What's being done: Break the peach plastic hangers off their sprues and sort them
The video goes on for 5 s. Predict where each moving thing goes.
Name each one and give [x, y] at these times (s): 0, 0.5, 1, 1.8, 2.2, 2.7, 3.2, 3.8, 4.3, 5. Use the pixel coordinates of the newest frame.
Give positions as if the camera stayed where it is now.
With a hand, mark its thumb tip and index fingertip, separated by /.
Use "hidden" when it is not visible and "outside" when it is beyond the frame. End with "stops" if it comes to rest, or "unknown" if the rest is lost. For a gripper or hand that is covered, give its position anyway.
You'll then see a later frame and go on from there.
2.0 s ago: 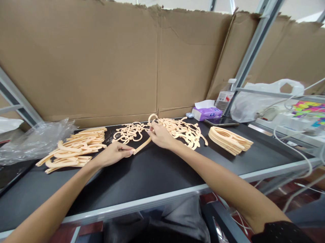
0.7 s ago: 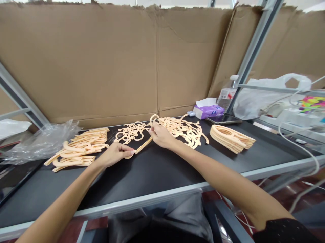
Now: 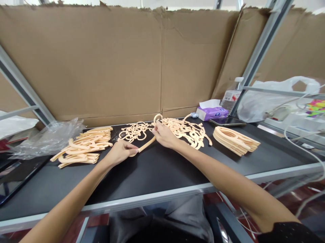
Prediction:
peach folding hanger: [154, 138] [153, 139] [154, 138] [154, 136] [155, 129] [153, 124] [141, 123] [131, 119] stops
left hand: [139, 150]/[139, 152] [138, 151]/[139, 153] [139, 152]/[140, 151] [136, 147]/[137, 148] [133, 142]/[134, 137] [148, 132]/[154, 137] [143, 123]/[148, 124] [125, 121]/[131, 121] [121, 119]/[127, 118] [122, 119]/[128, 118]
right hand: [154, 130]/[154, 131] [153, 130]/[154, 132] [155, 129]/[155, 130] [155, 128]/[155, 129] [157, 123]/[155, 123] [155, 120]/[154, 120] [148, 126]/[145, 122] [149, 128]/[146, 125] [151, 125]/[157, 118] [143, 133]/[143, 137]

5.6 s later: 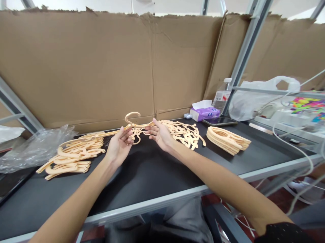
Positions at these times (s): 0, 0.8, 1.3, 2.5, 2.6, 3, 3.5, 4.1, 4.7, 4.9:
peach folding hanger: [132, 126] [138, 121] [136, 122] [135, 158] [135, 158] [137, 163] [139, 158] [129, 160] [128, 161] [131, 160]
left hand: [124, 128]/[131, 128] [130, 129]/[125, 126] [117, 127]/[113, 127] [140, 138]/[141, 136] [140, 137]/[141, 136] [137, 133]/[138, 132] [136, 135]/[137, 133] [132, 134]/[132, 135] [114, 156]/[113, 162] [118, 161]/[119, 166]
right hand: [152, 119]/[151, 124] [160, 116]/[157, 122] [158, 115]/[159, 122] [135, 145]/[148, 153] [138, 140]/[149, 150] [141, 144]/[137, 148] [149, 145]/[144, 146] [139, 147]/[137, 152] [143, 156]/[138, 155] [143, 157]/[139, 155]

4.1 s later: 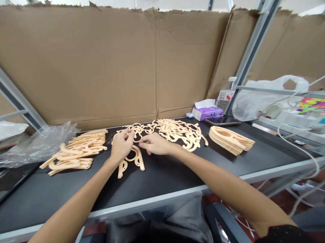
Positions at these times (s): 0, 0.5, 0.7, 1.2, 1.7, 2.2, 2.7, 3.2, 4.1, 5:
peach folding hanger: [131, 158] [130, 159] [132, 158] [142, 158] [142, 158] [142, 158] [143, 159] [143, 160] [146, 158] [149, 157]
left hand: [134, 131]/[134, 133] [116, 153]/[115, 159] [120, 158]/[120, 163] [132, 162]/[137, 157] [128, 182]/[133, 162] [129, 182]/[133, 162] [129, 182]/[135, 164] [130, 182]/[135, 166] [131, 186]/[139, 171] [131, 186]/[139, 170]
right hand: [141, 145]/[139, 150] [145, 154]/[140, 153] [144, 155]/[140, 153] [157, 164]/[152, 153] [156, 165]/[152, 152] [157, 165]/[151, 153] [157, 166]/[146, 162] [157, 166]/[152, 163] [150, 175]/[153, 156] [149, 172]/[156, 155]

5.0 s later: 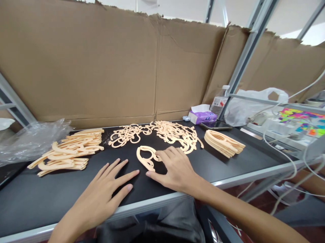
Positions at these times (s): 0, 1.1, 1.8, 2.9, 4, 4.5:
peach folding hanger: [148, 158] [147, 163] [147, 163] [153, 160] [199, 147] [189, 142]
pile of small peach plastic parts: [177, 134] [177, 134] [170, 131] [168, 132] stops
left hand: [129, 188]/[137, 172] [129, 187]/[136, 169] [129, 187]/[136, 170] [141, 189]/[151, 175] stops
right hand: [148, 173]/[155, 157] [180, 159]/[181, 138] [173, 141]/[178, 131] [152, 180]/[146, 168] [200, 153]/[197, 151] [185, 149]/[186, 145]

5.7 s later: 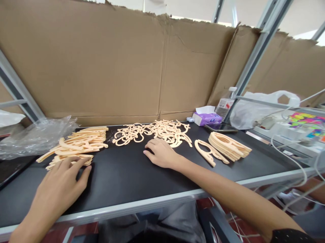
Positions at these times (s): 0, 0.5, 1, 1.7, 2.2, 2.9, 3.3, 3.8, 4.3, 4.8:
peach curved hanger arm: hidden [110, 160] [101, 152] [116, 154] [123, 159] [131, 163] [133, 164] stops
peach curved hanger arm: hidden [105, 165] [96, 158] [103, 158] [103, 158] [103, 158] [103, 158] [80, 165] [76, 167] [76, 167]
peach hanger hook: hidden hidden hidden [142, 144] [143, 147] [144, 148] [144, 140] [141, 143] [141, 137] [128, 137]
left hand: [93, 167]/[93, 161] [132, 179]/[137, 166] [116, 169]/[120, 159] [115, 168]/[112, 172] [112, 167]/[112, 164] [119, 171]/[121, 165] [122, 173]/[125, 170] [117, 161]/[119, 159] [135, 135]/[135, 138] [133, 135]/[131, 138]
right hand: [144, 151]/[146, 150] [144, 151]/[145, 149] [140, 153]/[139, 141] [146, 149]/[143, 149] [149, 149]/[146, 151] [148, 146]/[147, 149] [148, 140]/[146, 142] [145, 143]/[143, 145] [147, 141]/[145, 139] [140, 163]/[138, 163]

